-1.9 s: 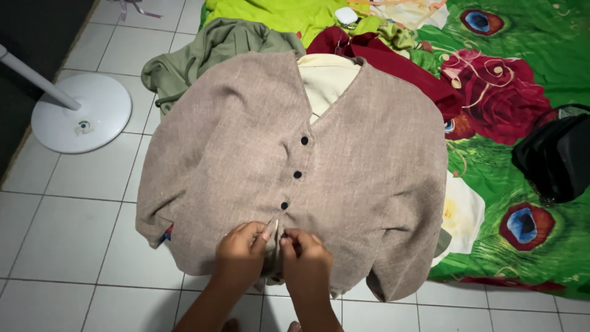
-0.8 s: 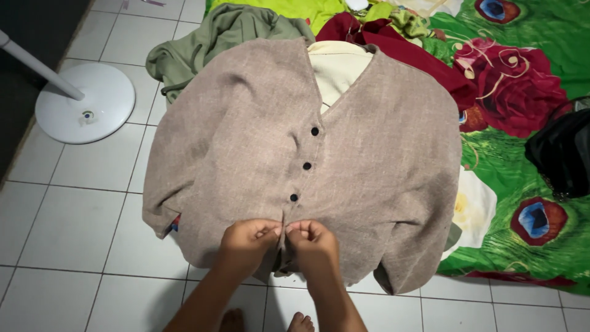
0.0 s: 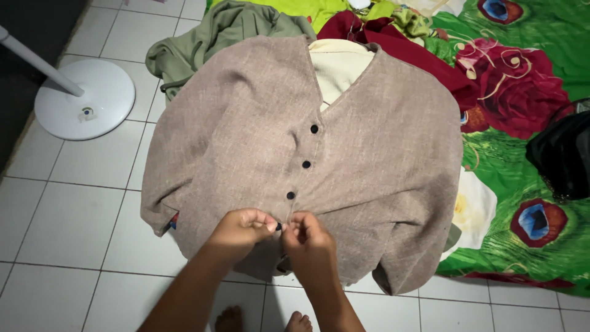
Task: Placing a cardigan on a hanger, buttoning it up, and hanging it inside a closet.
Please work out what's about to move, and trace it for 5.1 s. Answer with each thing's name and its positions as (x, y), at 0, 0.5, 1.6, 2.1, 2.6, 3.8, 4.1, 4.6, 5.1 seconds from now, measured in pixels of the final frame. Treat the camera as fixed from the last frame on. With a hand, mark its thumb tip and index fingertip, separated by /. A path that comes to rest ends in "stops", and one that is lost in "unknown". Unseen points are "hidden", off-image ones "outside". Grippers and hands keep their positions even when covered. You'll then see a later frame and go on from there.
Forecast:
left hand: (272, 227)/(276, 228) (281, 255)/(255, 236) (257, 247)/(262, 246) (258, 258)/(262, 253) (270, 255)/(269, 247) (274, 259)/(275, 254) (272, 259)/(268, 246) (269, 260)/(268, 250) (270, 248)/(269, 246)
right hand: (285, 227)/(290, 220) (291, 257)/(294, 246) (279, 246)/(284, 238) (279, 261)/(280, 262) (281, 254)/(282, 256) (287, 258)/(281, 255) (281, 253)/(268, 254) (285, 247)/(283, 246) (281, 251)/(292, 238)

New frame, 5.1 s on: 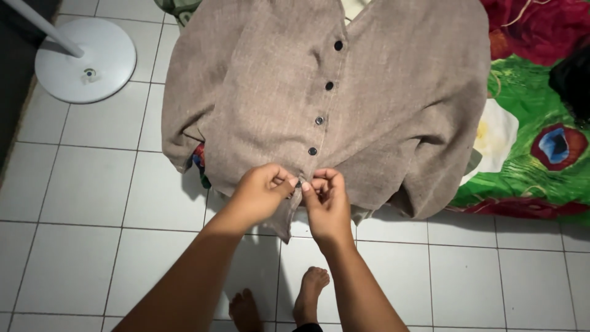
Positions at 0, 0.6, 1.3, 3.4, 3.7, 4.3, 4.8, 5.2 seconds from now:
taupe buttoned cardigan on a wire hanger: (327, 90) (324, 88) (320, 89) outside outside hidden hidden hidden
left hand: (294, 183)/(292, 182) (302, 201)/(270, 178) (247, 186)/(257, 187) unknown
right hand: (304, 185)/(314, 175) (308, 206)/(304, 194) (280, 199)/(285, 188) outside outside unknown

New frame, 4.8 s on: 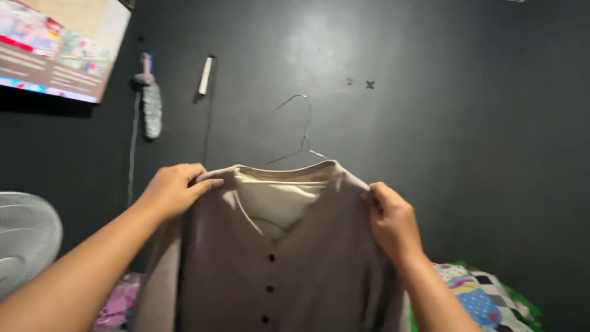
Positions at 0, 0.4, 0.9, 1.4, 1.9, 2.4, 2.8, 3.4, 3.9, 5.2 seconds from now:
taupe buttoned cardigan on a wire hanger: (277, 263) (222, 256) (18, 287) outside outside hidden hidden hidden hidden hidden
left hand: (211, 181)/(202, 181) (109, 190)/(121, 205) outside unknown
right hand: (370, 198)/(370, 191) (308, 193)/(310, 185) (143, 180)/(149, 177) outside outside outside unknown

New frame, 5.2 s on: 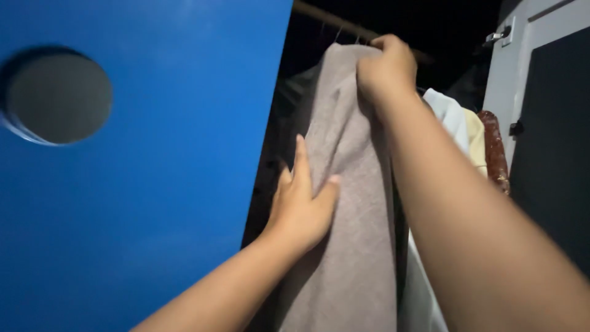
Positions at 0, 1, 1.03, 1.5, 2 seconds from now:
taupe buttoned cardigan on a wire hanger: (341, 198) (314, 157) (313, 156) (302, 139) (278, 133)
dark olive jacket: (348, 139) (348, 139) (348, 139) (348, 139) (326, 142)

